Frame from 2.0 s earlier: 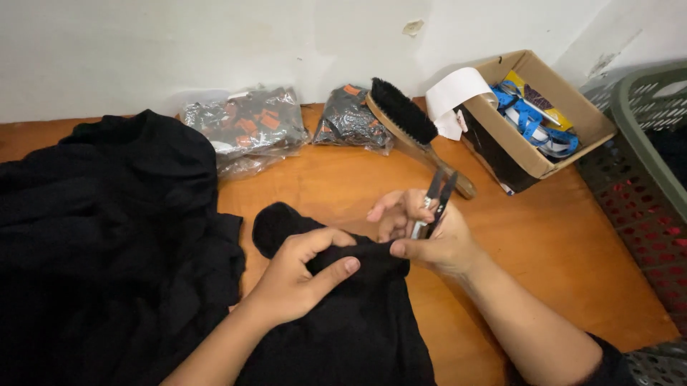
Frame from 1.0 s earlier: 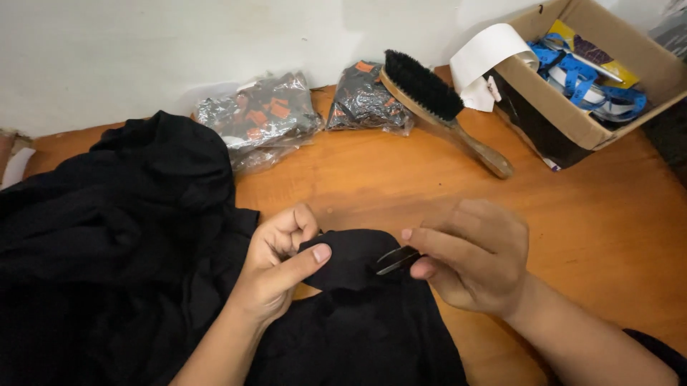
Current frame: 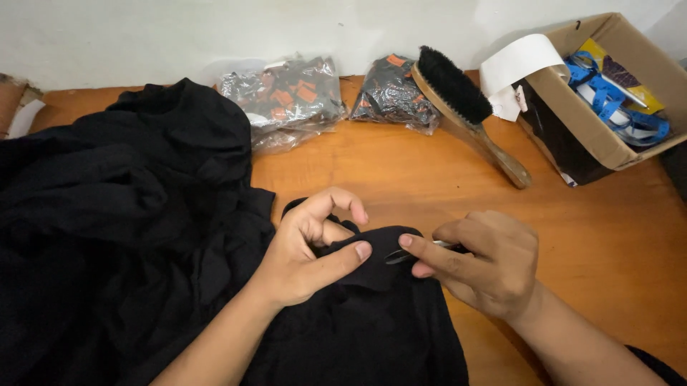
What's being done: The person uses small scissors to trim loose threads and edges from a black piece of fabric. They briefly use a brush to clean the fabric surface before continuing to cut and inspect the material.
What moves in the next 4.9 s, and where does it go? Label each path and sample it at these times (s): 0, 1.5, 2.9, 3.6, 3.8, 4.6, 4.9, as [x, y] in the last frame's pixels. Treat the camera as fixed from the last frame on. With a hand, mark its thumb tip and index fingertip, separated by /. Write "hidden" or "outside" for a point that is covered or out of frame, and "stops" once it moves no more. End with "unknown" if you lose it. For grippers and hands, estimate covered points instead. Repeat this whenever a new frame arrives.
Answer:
small black thread snips: [427, 249] [422, 248] [402, 250] [398, 250] [400, 249] [399, 250] [408, 244]
left hand: [368, 244]/[359, 228] [368, 243]/[366, 231] [366, 238]/[375, 222] [367, 236]/[378, 219] [365, 235]/[376, 217] [368, 238]/[385, 214] [365, 240]/[376, 219]
right hand: [416, 265]/[404, 241] [409, 257]/[400, 243] [408, 256]/[400, 240] [409, 258]/[398, 235] [412, 255]/[400, 234] [406, 254]/[400, 239] [408, 237]/[403, 224]

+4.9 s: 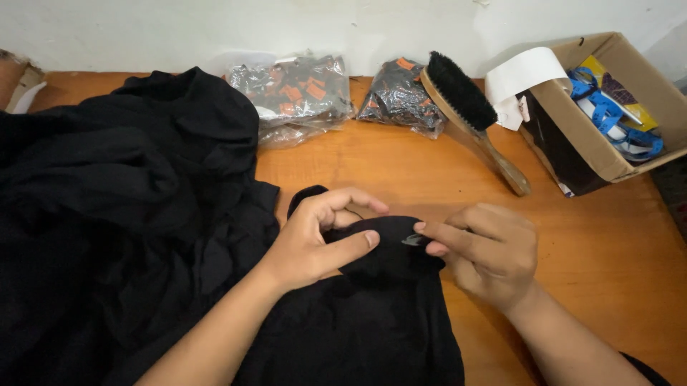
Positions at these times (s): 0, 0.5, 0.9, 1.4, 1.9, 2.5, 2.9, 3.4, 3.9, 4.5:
left hand: [375, 235]/[386, 216] [378, 232]/[380, 230] [375, 228]/[370, 230] [374, 234]/[364, 237] [375, 230]/[370, 227] [369, 232]/[364, 220] [372, 234]/[364, 222] [370, 232]/[363, 220] [375, 237]/[368, 223] [376, 237]/[368, 224]
right hand: [419, 233]/[415, 221] [423, 232]/[418, 218] [426, 241]/[418, 220] [421, 247]/[411, 226] [422, 242]/[412, 224] [421, 246]/[412, 222] [419, 247]/[410, 226] [424, 247]/[414, 224] [417, 246]/[408, 228] [412, 249]/[408, 231]

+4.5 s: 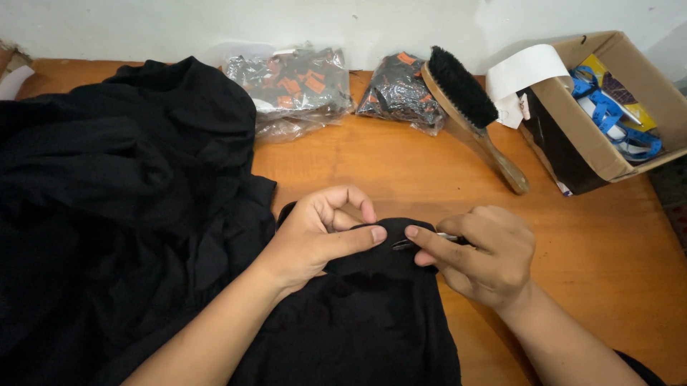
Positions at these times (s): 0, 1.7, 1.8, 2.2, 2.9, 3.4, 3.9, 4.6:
small black thread snips: [414, 243] [408, 245] [408, 246] [407, 246] [405, 249] [405, 248] [402, 249] [400, 250]
left hand: [374, 234]/[367, 221] [374, 236]/[377, 219] [374, 236]/[378, 219] [375, 236]/[381, 219] [375, 238]/[383, 219] [376, 238]/[384, 221] [378, 238]/[388, 219] [378, 235]/[388, 217]
right hand: [412, 247]/[407, 229] [410, 247]/[400, 231] [409, 248]/[399, 232] [407, 250]/[398, 233] [406, 255]/[396, 236] [403, 254]/[398, 236] stops

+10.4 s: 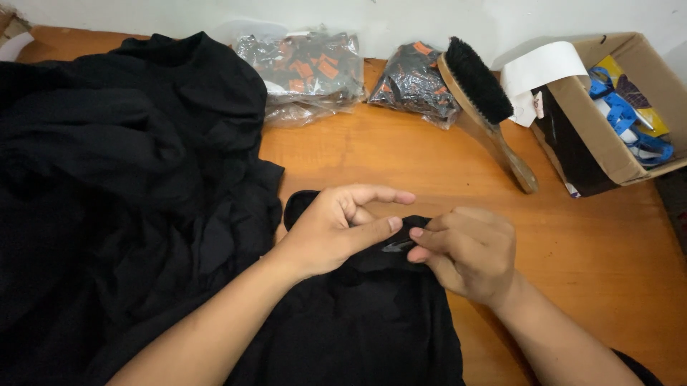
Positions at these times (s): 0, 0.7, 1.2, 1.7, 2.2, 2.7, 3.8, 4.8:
small black thread snips: [405, 246] [467, 209] [482, 204] [625, 183] [617, 189] [573, 187] [587, 176] [495, 195]
black fabric garment: [363, 316] [367, 305] [381, 296] [405, 275] [407, 277] [403, 285] [415, 291] [381, 283]
left hand: [392, 224]/[407, 200] [405, 240]/[414, 183] [385, 205]/[397, 184] [338, 174]/[346, 162] [331, 156]/[341, 150] [365, 190]/[382, 171] [419, 228]/[407, 247] [332, 144]/[327, 147]
right hand: [407, 246]/[413, 237] [407, 243]/[454, 220] [435, 207]/[475, 209] [586, 138]/[596, 183] [576, 147]/[584, 192] [533, 149]/[548, 191] [536, 150]/[549, 184] [434, 188]/[475, 192]

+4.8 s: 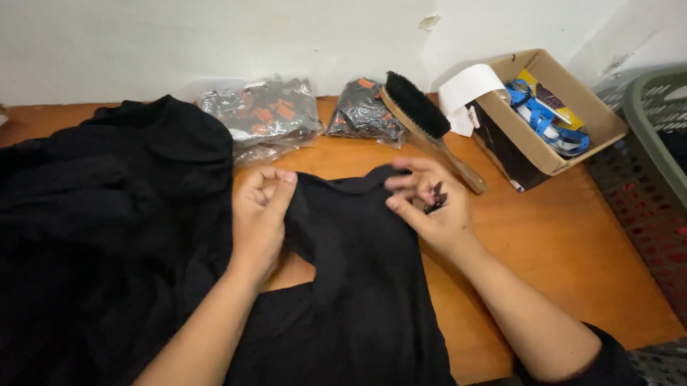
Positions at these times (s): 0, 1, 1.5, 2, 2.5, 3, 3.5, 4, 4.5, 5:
small black thread snips: [436, 199] outside outside outside outside [510, 252] [433, 384] [508, 185] [416, 97] [464, 98]
black fabric garment: [354, 295] [331, 350] [312, 349] [324, 369] [325, 371] [321, 321] [334, 315] [355, 305] [327, 260] [339, 263]
left hand: [292, 177]/[288, 180] [221, 195]/[236, 168] unknown
right hand: [385, 202]/[419, 200] [580, 334]/[598, 383] outside [469, 85]/[480, 110] outside [452, 244]/[493, 275] [403, 372]/outside [443, 194]/[494, 215] [368, 149]/[419, 126] [397, 124]/[466, 120]

